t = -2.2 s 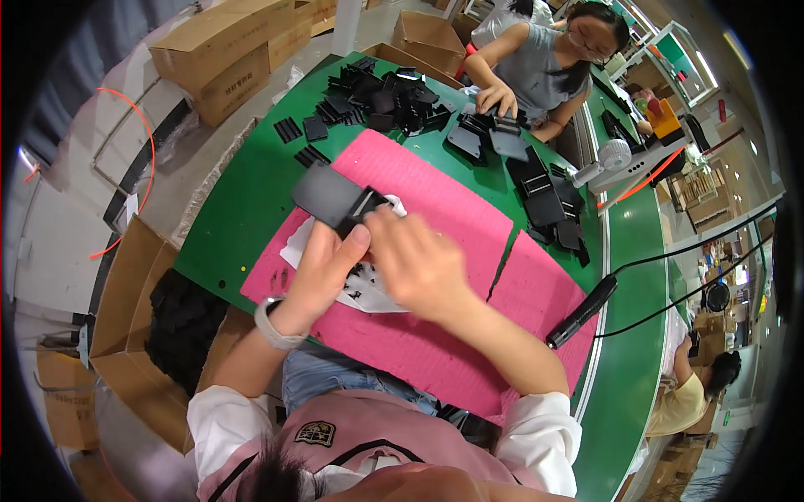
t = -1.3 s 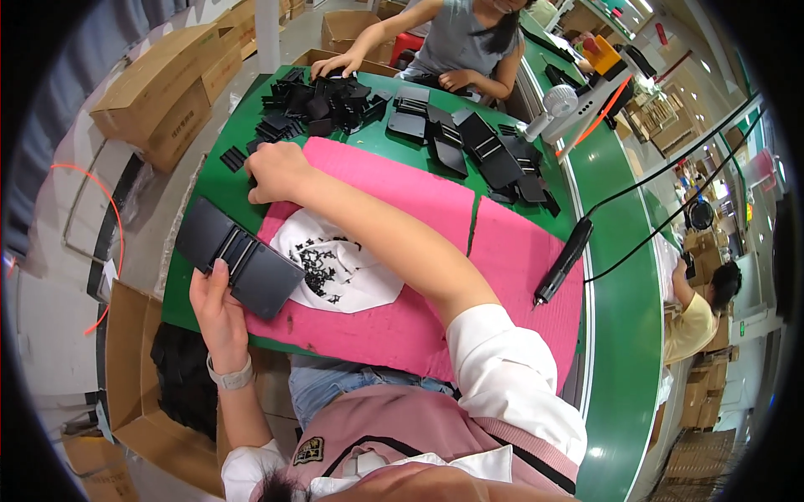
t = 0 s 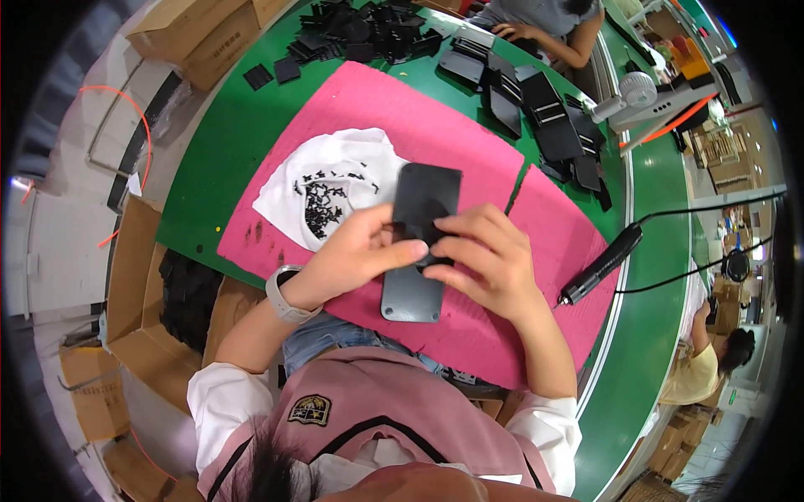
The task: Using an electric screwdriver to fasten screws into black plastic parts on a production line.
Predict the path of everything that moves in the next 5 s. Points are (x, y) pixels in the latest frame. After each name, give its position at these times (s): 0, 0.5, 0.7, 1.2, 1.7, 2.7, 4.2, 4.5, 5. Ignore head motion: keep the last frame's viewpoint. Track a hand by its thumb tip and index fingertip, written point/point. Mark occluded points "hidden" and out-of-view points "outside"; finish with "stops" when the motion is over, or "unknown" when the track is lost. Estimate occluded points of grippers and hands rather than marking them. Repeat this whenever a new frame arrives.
black hinged plastic stand: (421, 241) (463, 243) stops
black electric screwdriver: (602, 265) (602, 265) (602, 265) (601, 263) (618, 220) (604, 230) (609, 227) (609, 227) (600, 253)
small black cover plate: (425, 238) (469, 240) (468, 241) (470, 243) (470, 243) hidden (473, 243) stops
left hand: (422, 248)/(431, 223) (328, 218)/(326, 202) (332, 207)/(326, 201) (339, 170)/(332, 168) (414, 195)/(417, 200) (464, 243)/(459, 239) (450, 250)/(431, 244) (450, 250)/(431, 244) (460, 240)/(448, 236)
right hand: (439, 267)/(448, 246) (478, 264)/(485, 241) (478, 264)/(484, 240) (602, 254)/(629, 257) (612, 234)/(613, 183) (684, 249)/(652, 183) (581, 246)/(576, 190) (558, 246)/(561, 205) (595, 276)/(589, 221)

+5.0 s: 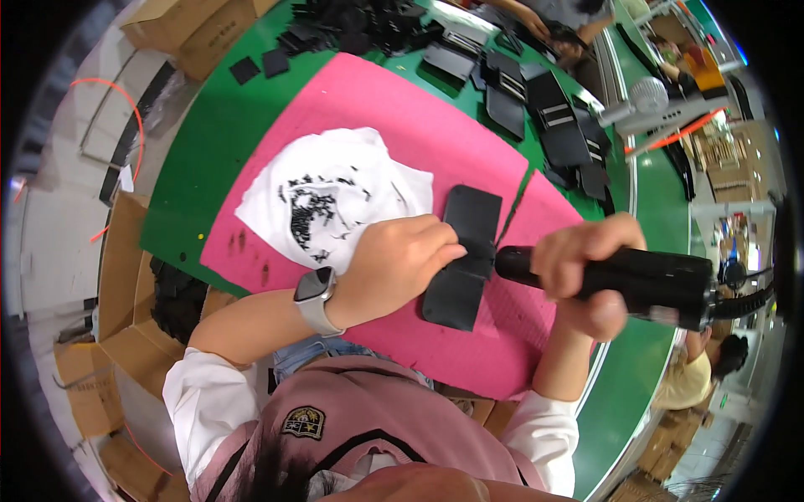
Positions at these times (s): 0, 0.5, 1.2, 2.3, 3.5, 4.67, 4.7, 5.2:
black hinged plastic stand: (464, 257) (464, 257) (459, 253) (459, 252) (447, 283) hidden hidden hidden
black hinged plastic stand: (557, 118) (557, 118) (557, 118) (557, 118) (557, 118) (550, 85) (529, 81) (216, 140)
black electric screwdriver: (609, 280) (600, 270) (603, 269) (592, 252) (610, 269) stops
left hand: (454, 249)/(441, 244) (462, 274)/(455, 267) (445, 242)/(438, 215) (446, 247)/(434, 226) (414, 275)/(373, 206) (112, 250)/(117, 240) (119, 229)/(125, 217) (184, 138)/(195, 119)
right hand: (604, 309)/(601, 244) (674, 295)/(649, 239) (618, 294)/(593, 219) (507, 280)/(521, 221) (440, 301)/(451, 266) (539, 113)/(581, 93) (522, 115)/(568, 86) (321, 131)/(333, 89)

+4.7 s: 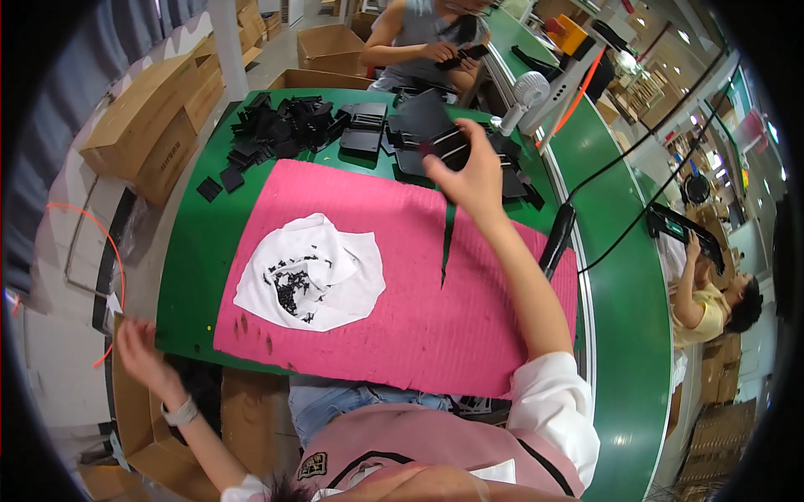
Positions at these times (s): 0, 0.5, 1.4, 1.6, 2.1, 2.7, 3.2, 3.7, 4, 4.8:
black hinged plastic stand: (436, 136) (215, 244) (274, 255) (316, 260) (417, 293) stops
black electric screwdriver: (558, 241) (558, 241) (558, 241) (558, 241) (558, 241) (558, 241) (556, 256) (550, 214) (546, 247) (516, 226)
small black cover plate: (231, 178) (231, 178) (287, 249) (324, 259) (424, 288) (420, 296) stops
left hand: (138, 329)/(141, 319) (192, 243)/(197, 228) (256, 239)/(270, 221) (305, 241)/(317, 224) (288, 273)/(287, 262) (300, 267)/(298, 261) (300, 255)/(295, 253) (383, 277)/(382, 274) (414, 290)/(410, 291) (395, 293)/(391, 293)
right hand: (439, 165)/(466, 126) (295, 223)/(296, 189) (311, 260)/(297, 241) (348, 277)/(335, 257) (437, 306)/(438, 285) (490, 280)/(493, 254) (547, 244)/(568, 236) (584, 211)/(532, 153) (634, 260)/(575, 187) (508, 233)/(473, 200)

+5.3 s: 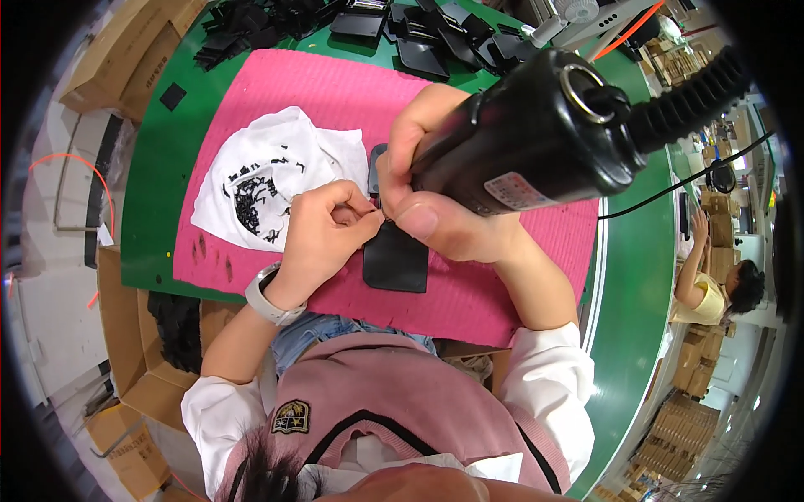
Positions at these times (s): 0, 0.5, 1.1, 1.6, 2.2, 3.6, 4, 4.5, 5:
black hinged plastic stand: (394, 238) (394, 238) (394, 238) (403, 217) (402, 218) (340, 206) (97, 300) hidden hidden
black hinged plastic stand: (513, 53) (513, 53) (513, 53) (513, 53) (513, 53) (513, 53) (513, 53) (581, 78) (407, 142)
black electric screwdriver: (515, 141) (504, 162) (556, 170) (576, 179) (563, 176) (599, 200) stops
left hand: (377, 213)/(365, 215) (380, 213)/(365, 211) (383, 226)/(384, 216) (397, 237)/(386, 191) (391, 233)/(388, 193) (309, 193)/(319, 161) (82, 304)/(88, 287) (127, 324)/(132, 318) (384, 149)/(384, 100)
right hand: (409, 195)/(414, 131) (381, 214)/(395, 156) (603, 180)/(535, 112) (560, 208)/(521, 141) (502, 214)/(487, 164) (363, 234)/(389, 215) (491, 70)/(522, 40) (559, 65)/(577, 71) (397, 185)/(427, 95)

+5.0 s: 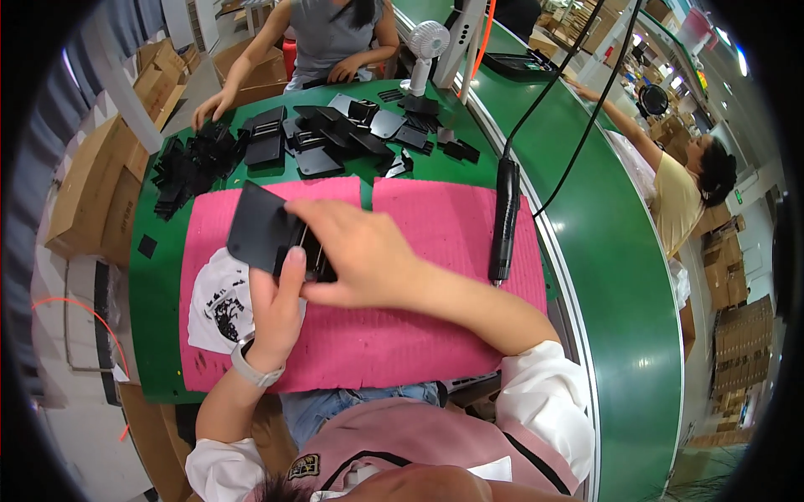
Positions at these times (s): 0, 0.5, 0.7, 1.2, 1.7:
black hinged plastic stand: (291, 245) (313, 248) (297, 250) (305, 259) (327, 282)
small black cover plate: (398, 166) (398, 166) (377, 161) (341, 252) (355, 278)
left hand: (292, 253)/(285, 216) (298, 231)/(312, 219) (295, 233)/(312, 224) (314, 238)/(330, 226) (234, 285)/(231, 275)
right hand: (312, 274)/(301, 204) (420, 145)/(417, 132) (385, 177)/(380, 157) (361, 266)/(347, 249) (372, 288)/(360, 271)

